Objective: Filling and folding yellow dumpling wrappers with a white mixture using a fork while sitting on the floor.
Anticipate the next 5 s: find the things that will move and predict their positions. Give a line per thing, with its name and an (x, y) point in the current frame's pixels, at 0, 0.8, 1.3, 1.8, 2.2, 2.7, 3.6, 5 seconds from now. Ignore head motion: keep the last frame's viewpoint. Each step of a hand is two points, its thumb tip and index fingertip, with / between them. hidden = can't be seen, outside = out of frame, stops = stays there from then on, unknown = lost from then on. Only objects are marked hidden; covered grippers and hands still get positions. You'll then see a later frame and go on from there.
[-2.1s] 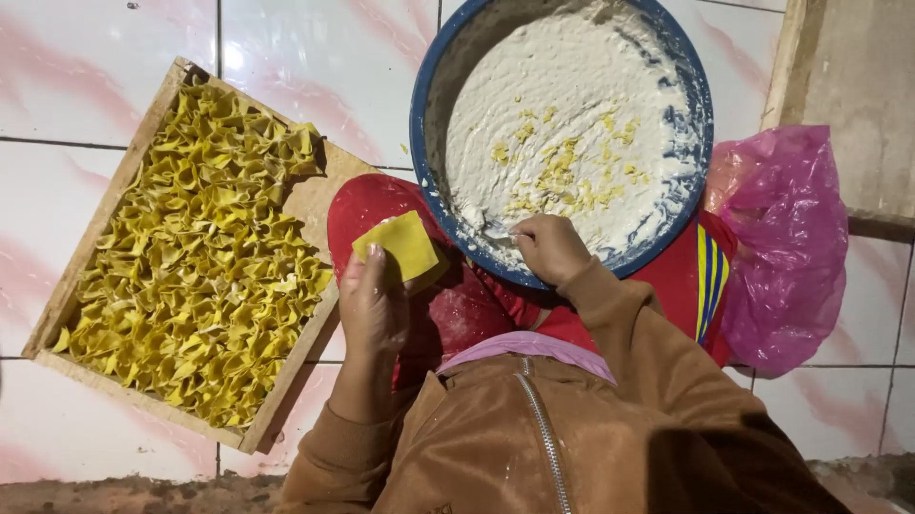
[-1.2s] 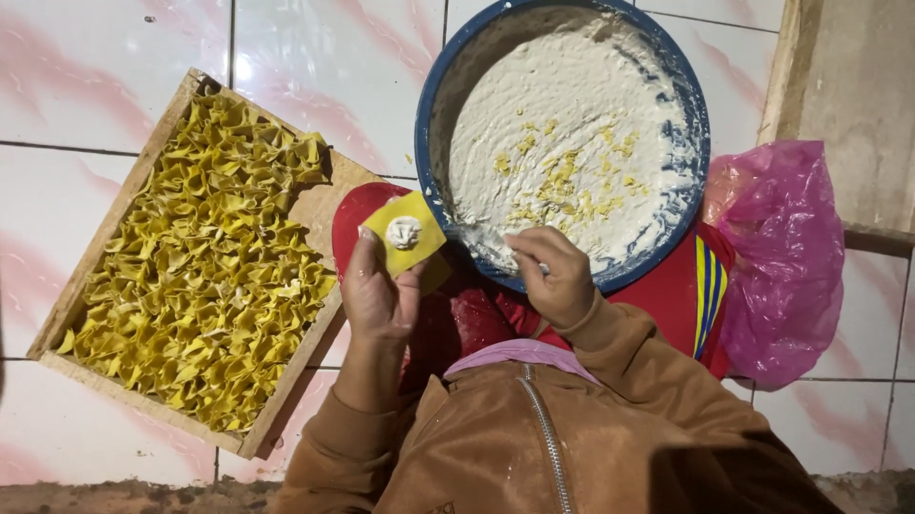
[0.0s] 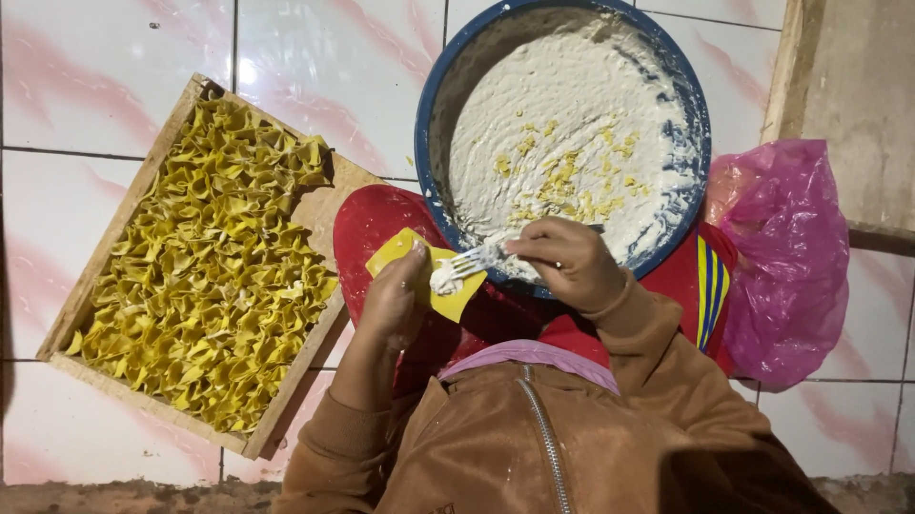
metal fork: (493, 253) (499, 289) (514, 276) (533, 252) (515, 261) (509, 256) (522, 244) (520, 228)
yellow dumpling wrapper: (452, 284) (474, 281) (470, 274) (481, 266) (482, 260) (479, 260) (484, 265) hidden
left hand: (422, 252)/(421, 284) (465, 257)/(485, 291) (458, 278)/(469, 258) (463, 272)/(463, 259) (470, 264)/(467, 250) (461, 268)/(466, 247) (483, 272)/(471, 261) (380, 279)/(379, 279)
right hand: (520, 247)/(505, 247) (481, 292)/(476, 258) (494, 269)/(490, 265) (511, 256)/(503, 251) (487, 277)/(495, 258) (491, 270)/(494, 252) (493, 262)/(495, 245) (540, 235)/(526, 230)

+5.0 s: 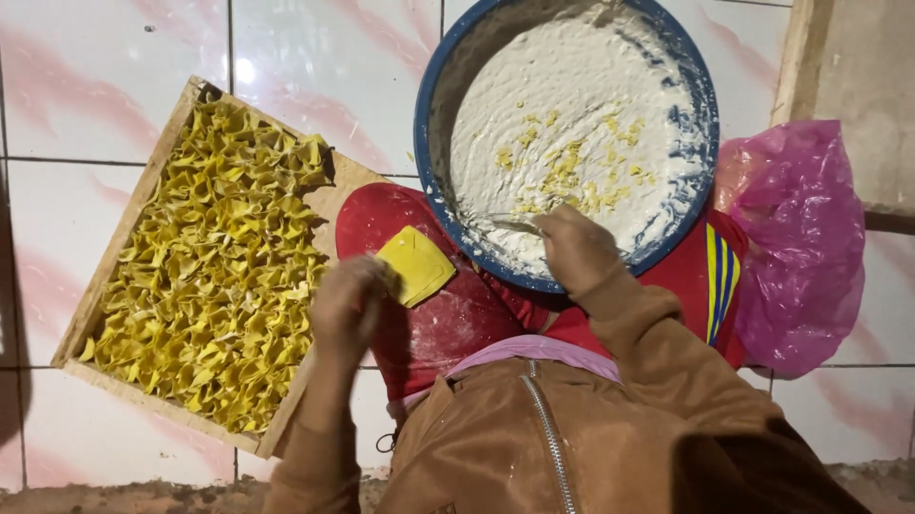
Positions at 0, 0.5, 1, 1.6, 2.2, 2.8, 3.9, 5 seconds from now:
metal fork: (523, 226) (526, 226) (496, 235) (477, 247) (515, 244) (504, 231) (549, 209) (538, 241)
yellow dumpling wrapper: (415, 264) (413, 258) (402, 253) (446, 246) (461, 244) (491, 258) (497, 247) (506, 252)
left hand: (382, 283)/(382, 283) (419, 279)/(415, 277) (374, 261)/(375, 257) (415, 244)/(428, 241) (424, 234)/(443, 233) (484, 230)/(493, 251) (486, 248)/(486, 237) (499, 257)/(497, 238)
right hand: (544, 233)/(529, 228) (544, 240)/(535, 240) (512, 243)/(505, 235) (506, 249)/(492, 245) (508, 251)/(513, 232) (504, 250)/(504, 232) (546, 223)/(531, 228) (515, 258)/(516, 244)

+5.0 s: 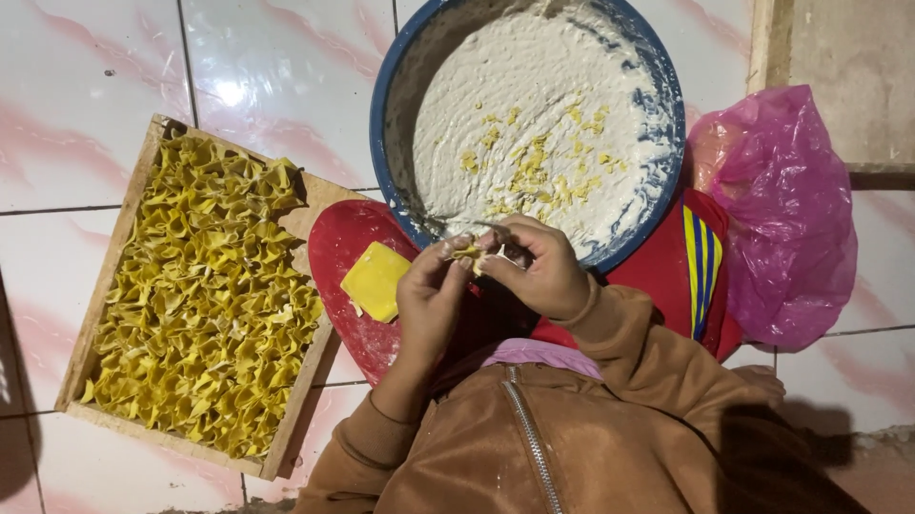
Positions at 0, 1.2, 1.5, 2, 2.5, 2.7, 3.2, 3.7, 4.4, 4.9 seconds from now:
metal fork: (503, 240) (494, 226) (502, 217) (517, 203) (517, 202) (525, 197) (525, 190) (511, 201) (542, 244) (547, 242)
yellow dumpling wrapper: (473, 254) (470, 253) (470, 262) (377, 261) hidden hidden hidden hidden hidden hidden
left hand: (468, 259)/(465, 241) (466, 259)/(455, 250) (479, 274)/(474, 248) (388, 264)/(381, 260) (315, 226)/(296, 224) (302, 210)/(290, 215) (301, 233)/(270, 219) (283, 250)/(252, 229) (408, 292)/(401, 285) (344, 290)/(352, 293)
right hand: (482, 259)/(482, 245) (478, 256)/(474, 233) (480, 256)/(478, 227) (499, 237)/(495, 216) (498, 231)/(496, 211) (504, 226)/(501, 207) (507, 224)/(505, 209) (505, 228)/(498, 205) (569, 249)/(561, 251) (577, 246)/(574, 261)

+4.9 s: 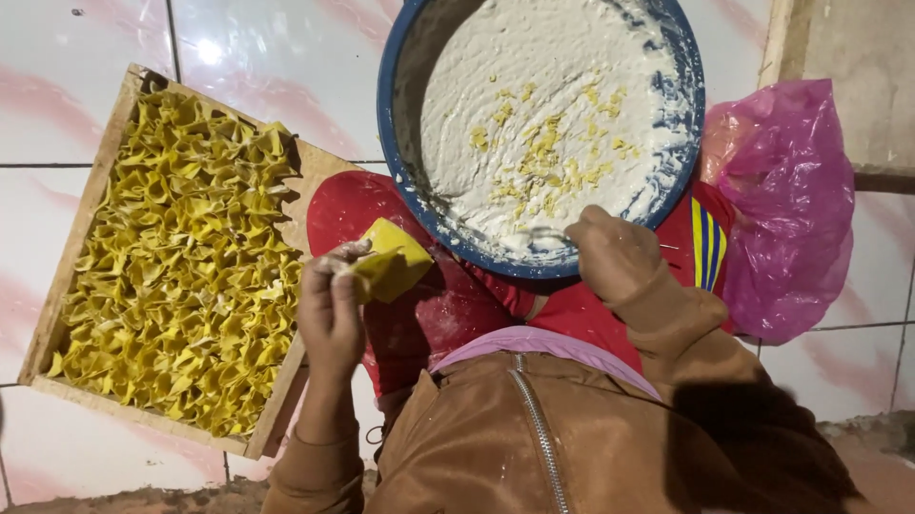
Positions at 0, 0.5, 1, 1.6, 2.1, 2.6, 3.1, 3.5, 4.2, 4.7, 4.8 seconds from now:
metal fork: (555, 233) (549, 210) (547, 228) (549, 251) (502, 235) (476, 247) (481, 245) (499, 254) (512, 263) (483, 293) (499, 273)
yellow dumpling wrapper: (375, 266) (370, 268) (374, 261) (376, 257) (454, 238) (438, 237) (431, 238) (458, 253) (468, 272) (468, 272) (472, 278)
left hand: (347, 275)/(354, 279) (343, 281)/(334, 266) (348, 274)/(354, 262) (352, 273)/(355, 262) (425, 233)/(436, 223) (405, 236)/(423, 215) (401, 234)/(418, 233) (423, 242)/(441, 243) (441, 255)/(464, 238) (474, 272)/(472, 252) (469, 271)/(470, 255)
right hand: (586, 238)/(582, 254) (576, 224)/(572, 235) (578, 232)/(573, 247) (563, 245)/(561, 253) (530, 253)/(517, 243) (508, 257)/(499, 251) (517, 256)/(505, 252) (497, 256)/(493, 245) (493, 259)/(492, 253) (485, 266)/(479, 269) (484, 267)/(485, 257)

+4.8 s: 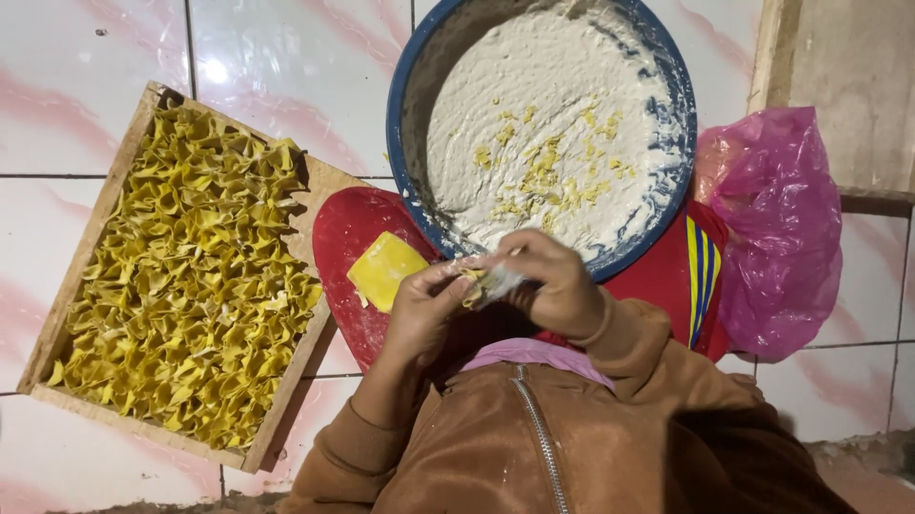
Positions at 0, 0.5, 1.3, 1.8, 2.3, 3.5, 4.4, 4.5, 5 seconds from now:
metal fork: (500, 281) (527, 235) (540, 231) (541, 238) (521, 224) (573, 248) (471, 218) (477, 216) (483, 208)
yellow dumpling wrapper: (475, 284) (493, 276) (361, 266) (290, 275) (315, 271) hidden hidden hidden hidden
yellow dumpling wrapper: (385, 270) (385, 270) (385, 270) (385, 270) (385, 270) (414, 266) (450, 272) (438, 266) (407, 245)
yellow dumpling wrapper: hidden hidden hidden hidden hidden hidden hidden (464, 291) (482, 248)
left hand: (471, 280)/(472, 265) (481, 279)/(476, 266) (367, 272)/(354, 263) (323, 272)/(311, 277) (321, 273)/(312, 265) (365, 267)/(377, 257) (439, 265)/(436, 265) (410, 263)/(417, 263) (381, 247)/(382, 238)
right hand: (486, 275)/(487, 265) (524, 261)/(524, 271) (519, 253)/(512, 235) (522, 253)/(515, 242) (555, 247)/(537, 232) (587, 248)/(592, 265) (456, 253)/(474, 236) (462, 248)/(479, 231) (497, 236)/(496, 229)

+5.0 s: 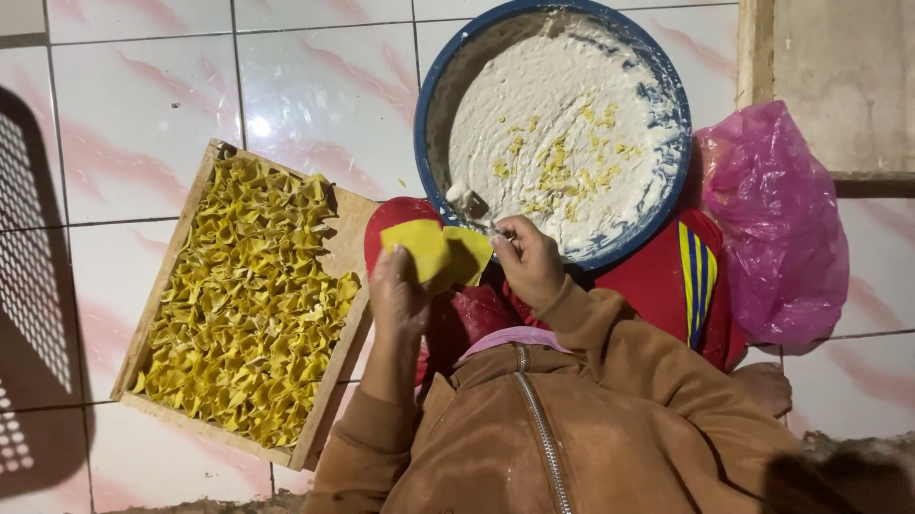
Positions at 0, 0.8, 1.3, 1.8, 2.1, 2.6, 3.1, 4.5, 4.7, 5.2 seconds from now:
metal fork: (482, 217) (513, 229) (507, 246) (503, 250) (490, 269) (525, 215) (517, 251) (537, 217) (530, 215) (551, 237)
yellow dumpling wrapper: (415, 250) (449, 233) (480, 260) (470, 264) (481, 278) (487, 266) (496, 254) (311, 284) (327, 273) hidden
left hand: (398, 258)/(399, 250) (416, 222)/(439, 208) (475, 245)/(495, 263) (464, 269)/(473, 251) (479, 273)/(478, 257) (479, 269)/(477, 255) (483, 271)/(486, 252) (333, 285)/(323, 292) (344, 266)/(334, 261) (470, 275)/(469, 272)
right hand: (496, 240)/(495, 234) (517, 253)/(521, 238) (496, 257)/(501, 230) (497, 251)/(498, 252) (491, 262)/(489, 258) (512, 252)/(508, 250) (498, 262)/(500, 244) (538, 238)/(534, 233) (559, 237)/(549, 226) (569, 250)/(569, 252)

